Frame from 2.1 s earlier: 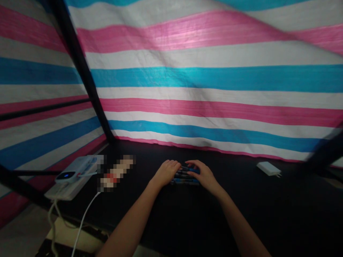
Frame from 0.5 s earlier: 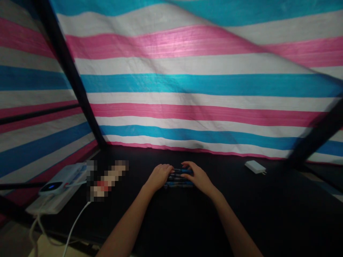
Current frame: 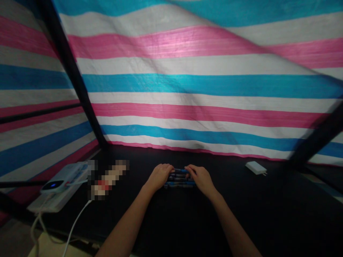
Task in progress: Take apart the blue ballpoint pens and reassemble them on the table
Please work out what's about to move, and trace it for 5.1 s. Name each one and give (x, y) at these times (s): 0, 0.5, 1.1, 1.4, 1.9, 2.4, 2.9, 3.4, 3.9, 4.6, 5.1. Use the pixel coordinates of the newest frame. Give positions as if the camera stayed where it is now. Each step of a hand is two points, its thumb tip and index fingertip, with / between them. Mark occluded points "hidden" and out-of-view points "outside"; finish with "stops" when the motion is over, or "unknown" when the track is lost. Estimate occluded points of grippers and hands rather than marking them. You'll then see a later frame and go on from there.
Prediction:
blue ballpoint pen: (181, 171) (180, 172) (180, 170) (181, 170) (186, 171) (210, 168) (210, 169) (219, 174) (218, 172) (216, 175) (216, 175)
left hand: (172, 171)/(173, 171) (173, 171)/(173, 173) (175, 172)/(175, 168) (173, 170)/(174, 170) (174, 172)/(176, 169) (171, 168)/(171, 168) (169, 168)/(169, 170) (135, 167)/(130, 160) (120, 175)/(110, 166) (142, 167)/(139, 160) (180, 177)/(180, 175)
right hand: (185, 169)/(183, 170) (183, 172)/(182, 168) (184, 169)/(182, 170) (186, 168)/(184, 171) (178, 172)/(176, 163) (194, 164)/(199, 170) (195, 164)/(200, 168) (201, 166)/(205, 170) (201, 165)/(206, 168) (192, 172)/(191, 172) (189, 179)/(187, 176)

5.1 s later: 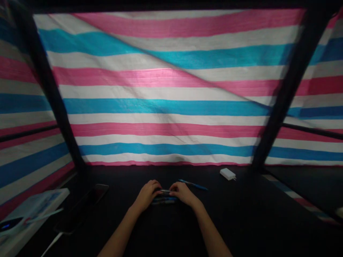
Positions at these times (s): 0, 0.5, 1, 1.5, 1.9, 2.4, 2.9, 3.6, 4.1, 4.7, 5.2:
blue and clear ballpoint pen: (166, 191) (161, 188) (162, 183) stops
left hand: (162, 191)/(162, 189) (153, 186)/(155, 188) (154, 185)/(156, 184) (151, 186)/(153, 188) (151, 185)/(153, 188) (151, 185)/(153, 188) (152, 186)/(154, 189) (151, 186)/(152, 187) (155, 188)/(155, 190) (153, 186)/(154, 188) (153, 186)/(153, 188)
right hand: (171, 192)/(169, 190) (165, 186)/(166, 196) (168, 183)/(168, 190) (165, 184)/(163, 185) (166, 182)/(165, 181) (165, 187)/(164, 179) (164, 187)/(162, 183) (168, 185)/(164, 183) (168, 187)/(163, 179) (168, 184)/(167, 180) (167, 184)/(167, 182)

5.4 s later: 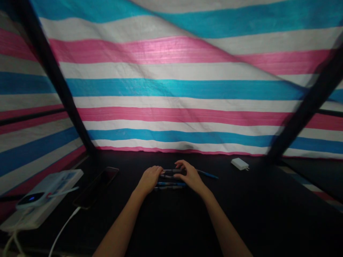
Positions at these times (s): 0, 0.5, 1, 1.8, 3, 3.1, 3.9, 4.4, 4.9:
blue and clear ballpoint pen: (170, 171) (170, 171) (169, 171) (176, 171) (197, 174) (197, 173) (205, 176) stops
left hand: (162, 172)/(163, 174) (163, 173)/(163, 174) (163, 172)/(163, 173) (167, 175)/(167, 163) (164, 173)/(163, 174) (164, 173)/(162, 174) (160, 173)/(162, 174) (161, 171)/(163, 171) (164, 174)/(164, 177)
right hand: (176, 172)/(175, 168) (176, 170)/(174, 170) (175, 172)/(173, 172) (170, 171)/(172, 171) (185, 167)/(187, 172) (185, 167)/(187, 173) (198, 172)/(194, 168) (179, 169)/(177, 175) (175, 177)/(174, 183)

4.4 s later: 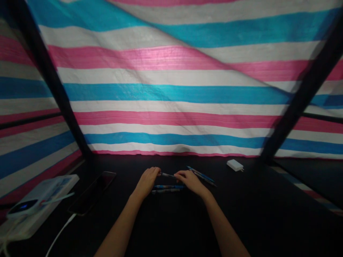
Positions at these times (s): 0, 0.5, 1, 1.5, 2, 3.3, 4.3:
right hand: (176, 171)/(174, 178) (172, 179)/(171, 185) (173, 176)/(171, 176) (173, 174)/(169, 174) (172, 178)/(169, 172) (174, 178)/(170, 173) (174, 176)/(173, 172)

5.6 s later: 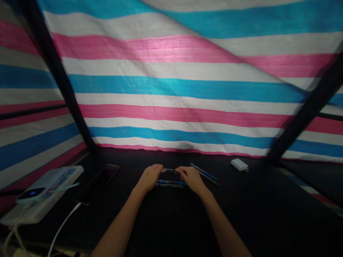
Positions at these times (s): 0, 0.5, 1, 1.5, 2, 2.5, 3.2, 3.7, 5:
blue and clear ballpoint pen: (170, 170) (171, 171) (172, 170) (173, 170) (191, 171) (194, 172) (195, 172) (202, 175) (202, 174)
bright blue ballpoint pen: (171, 182) (171, 182) (171, 182) (171, 182) (171, 182) (171, 182) (174, 183) (170, 177) (170, 172)
left hand: (163, 170)/(163, 172) (164, 172)/(164, 173) (165, 172)/(164, 173) (165, 173)/(166, 173) (167, 173)/(166, 167) (166, 173)/(162, 175) (170, 182)/(165, 178) (164, 173)/(163, 175) (162, 172)/(164, 175)
right hand: (177, 170)/(175, 173) (177, 169)/(176, 176) (177, 170)/(176, 172) (172, 172)/(170, 167) (178, 166)/(185, 173) (183, 167)/(185, 173) (184, 166)/(187, 171) (196, 172)/(192, 168) (174, 173)/(171, 173)

